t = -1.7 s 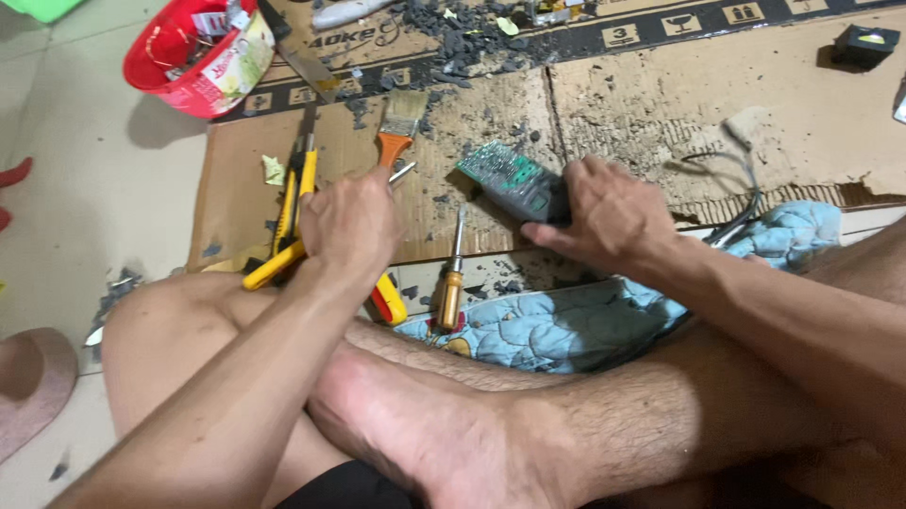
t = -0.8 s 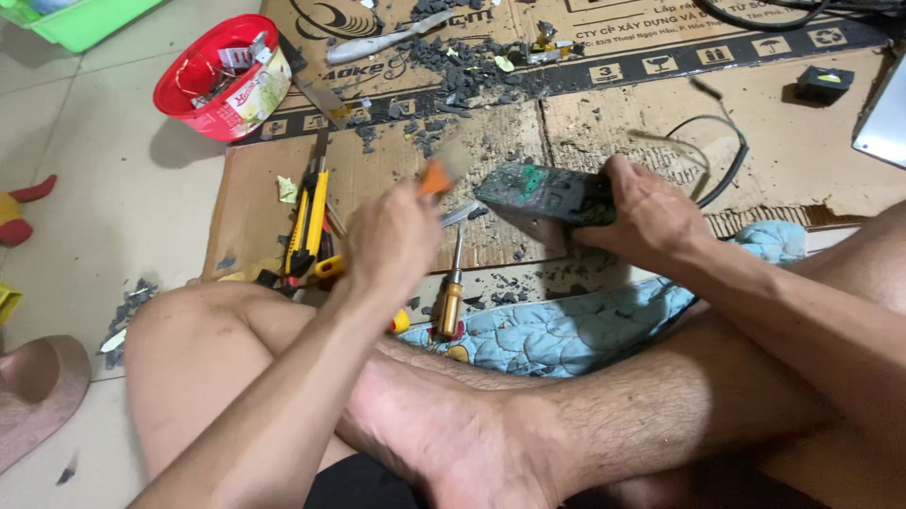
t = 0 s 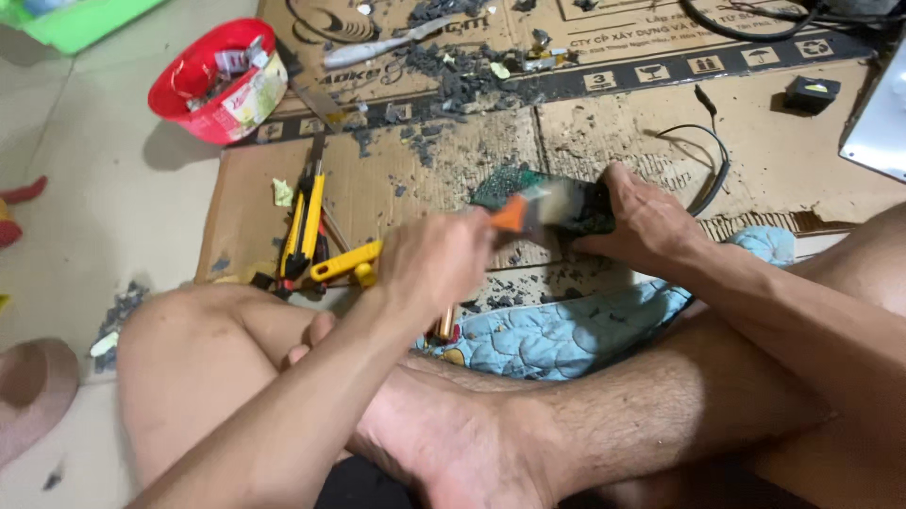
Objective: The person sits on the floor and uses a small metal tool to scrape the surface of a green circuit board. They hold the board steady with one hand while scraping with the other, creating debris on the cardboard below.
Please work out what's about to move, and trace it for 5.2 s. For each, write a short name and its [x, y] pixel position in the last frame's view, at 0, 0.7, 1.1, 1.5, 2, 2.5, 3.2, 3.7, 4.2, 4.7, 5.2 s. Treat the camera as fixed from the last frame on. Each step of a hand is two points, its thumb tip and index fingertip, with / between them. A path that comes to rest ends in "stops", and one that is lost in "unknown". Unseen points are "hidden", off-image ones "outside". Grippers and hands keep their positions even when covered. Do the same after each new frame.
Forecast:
green circuit board in black casing with cable: [573, 204] [539, 201] [529, 236] [522, 234] stops
orange-handled paintbrush: [510, 215] [398, 170] stops
yellow-handled scraping knife: [364, 254] [336, 265] [334, 280] [332, 298] [334, 309] [338, 303] [353, 293] [355, 288] [357, 290] [351, 298] [339, 241]
left hand: [483, 245]/[479, 248] [425, 250]/[420, 234] [412, 243]/[421, 218] [449, 238]/[441, 253] [438, 258]/[427, 274] [447, 237]/[429, 258] [461, 245]/[439, 261] [465, 232]/[442, 247] [459, 238]/[438, 249] [463, 247]/[447, 262] [452, 235]/[441, 242]
right hand: [580, 249]/[609, 199] [547, 242]/[590, 187] [536, 274]/[546, 208] [508, 264]/[542, 215] [497, 255]/[550, 222] [494, 253]/[550, 220] [493, 253]/[551, 223] [493, 254]/[549, 223] [495, 252]/[550, 220] [495, 259]/[547, 221] [501, 266]/[542, 219]

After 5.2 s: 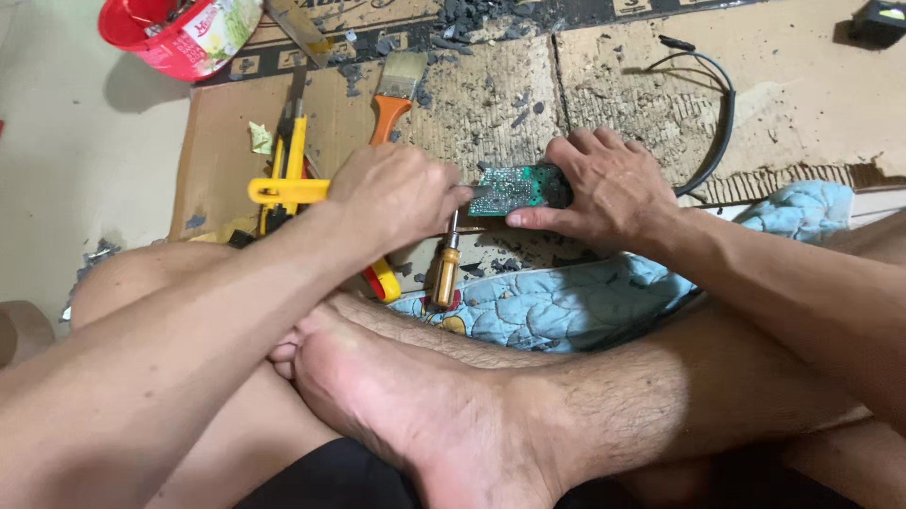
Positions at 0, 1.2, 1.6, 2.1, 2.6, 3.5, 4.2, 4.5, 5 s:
yellow-handled scraping knife: [319, 191] [378, 120] [377, 126] [365, 151] [361, 156] [363, 169] [347, 167] [341, 199] [358, 230]
left hand: [453, 185]/[440, 193] [476, 184]/[456, 189] [479, 184]/[466, 204] [465, 199]/[455, 207] [467, 185]/[466, 197] [482, 193]/[474, 189] [455, 193]/[454, 204] [473, 200]/[458, 204] [465, 219]/[464, 220]

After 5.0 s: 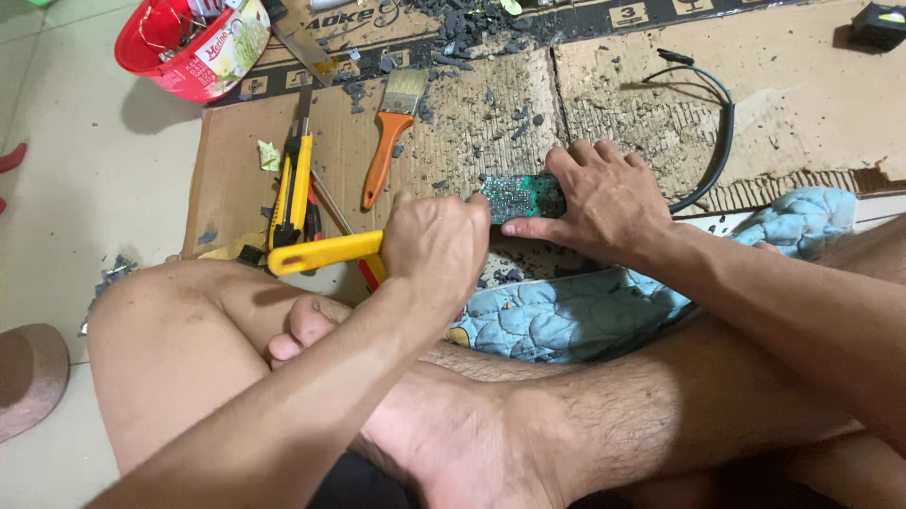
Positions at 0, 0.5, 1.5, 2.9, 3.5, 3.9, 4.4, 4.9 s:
yellow-handled scraping knife: [362, 245] [354, 259] [368, 257] [374, 219] [366, 236] [369, 229] [387, 215] [357, 268]
left hand: [466, 232]/[466, 232] [460, 217]/[455, 222] [485, 204]/[466, 211] [468, 212]/[468, 216] [461, 215]/[463, 210] [463, 213]/[468, 210] stops
right hand: [504, 229]/[559, 177] [501, 228]/[563, 180] [527, 248]/[576, 194] [534, 247]/[566, 189] [529, 248]/[574, 191] [528, 252]/[574, 193] [528, 244]/[569, 192] [533, 249]/[565, 190]

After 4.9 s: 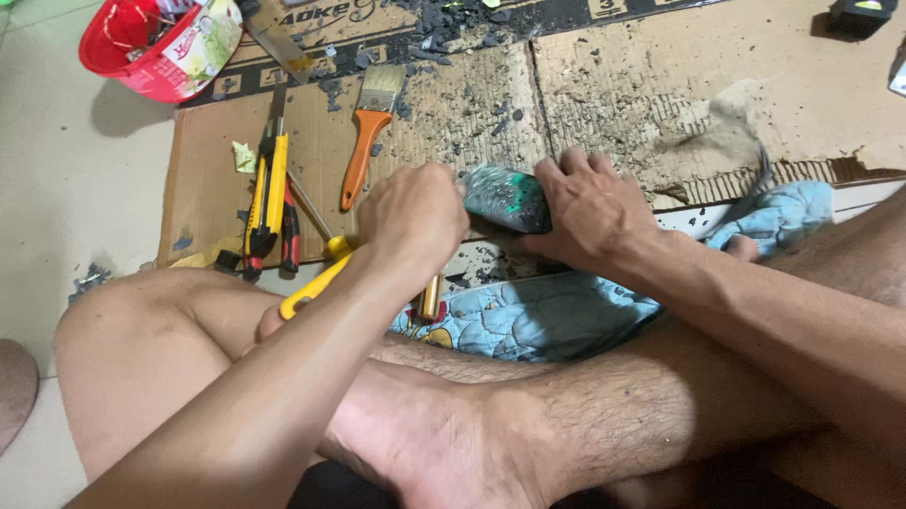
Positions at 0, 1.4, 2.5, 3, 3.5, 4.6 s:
yellow-handled scraping knife: [335, 271] [342, 174] [358, 155] [325, 157] [345, 177] [348, 256]
left hand: [447, 210]/[449, 215] [454, 213]/[438, 217] [468, 215]/[451, 214] [456, 203]/[442, 214] [462, 208]/[438, 210] [459, 219]/[448, 234]
right hand: [515, 247]/[546, 186] [497, 226]/[500, 160] [502, 238]/[492, 167] [500, 232]/[500, 158] [500, 231]/[496, 161] [487, 224]/[510, 166]

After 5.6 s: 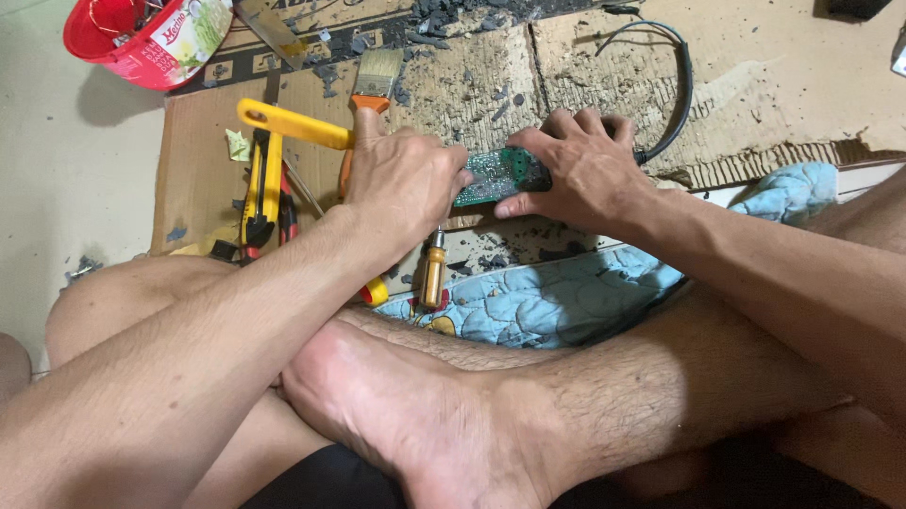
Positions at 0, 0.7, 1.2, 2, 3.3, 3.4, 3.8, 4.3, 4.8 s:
yellow-handled scraping knife: [334, 136] [365, 80] [328, 207] [329, 199] [344, 171] [347, 173] [346, 182] [353, 177] [353, 212]
left hand: [461, 171]/[451, 175] [471, 190]/[439, 183] [456, 180]/[443, 193] [434, 184]/[432, 191] [464, 155]/[460, 166] [463, 158]/[458, 169] [465, 149]/[454, 161] [472, 156]/[465, 162] [451, 189]/[451, 192]
right hand: [500, 215]/[510, 147] [499, 224]/[500, 155] [493, 218]/[509, 148] [492, 217]/[510, 150] [492, 220]/[521, 149] [490, 219]/[520, 151] [492, 218]/[524, 149] stops

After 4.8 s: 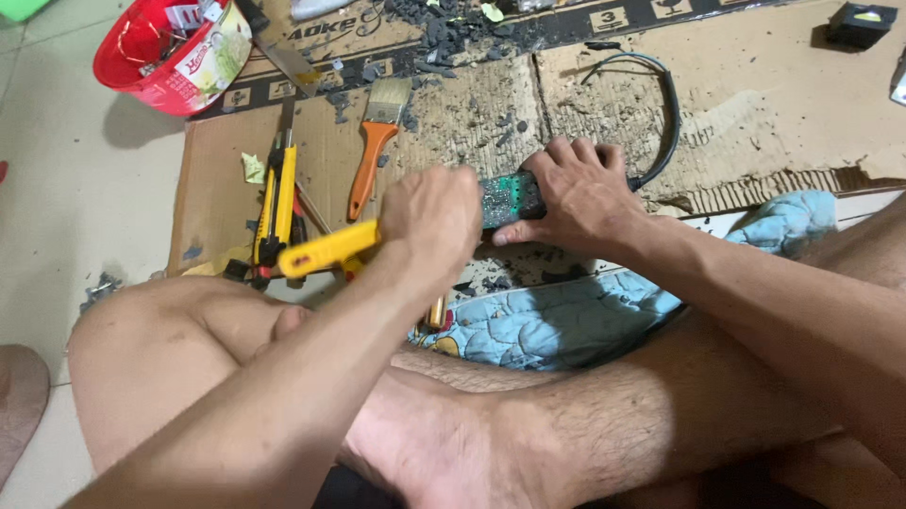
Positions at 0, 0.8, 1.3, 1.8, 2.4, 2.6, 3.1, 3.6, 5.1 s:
yellow-handled scraping knife: [361, 236] [336, 254] [309, 275] [331, 269] [342, 260] [327, 232] [330, 263] [341, 224] [322, 204]
left hand: [455, 215]/[456, 217] [453, 214]/[444, 223] [432, 225]/[422, 236] [455, 232]/[444, 240] [446, 212]/[441, 227] [436, 227]/[431, 224] [451, 230]/[440, 232] [453, 210]/[440, 223] [425, 205]/[446, 207]

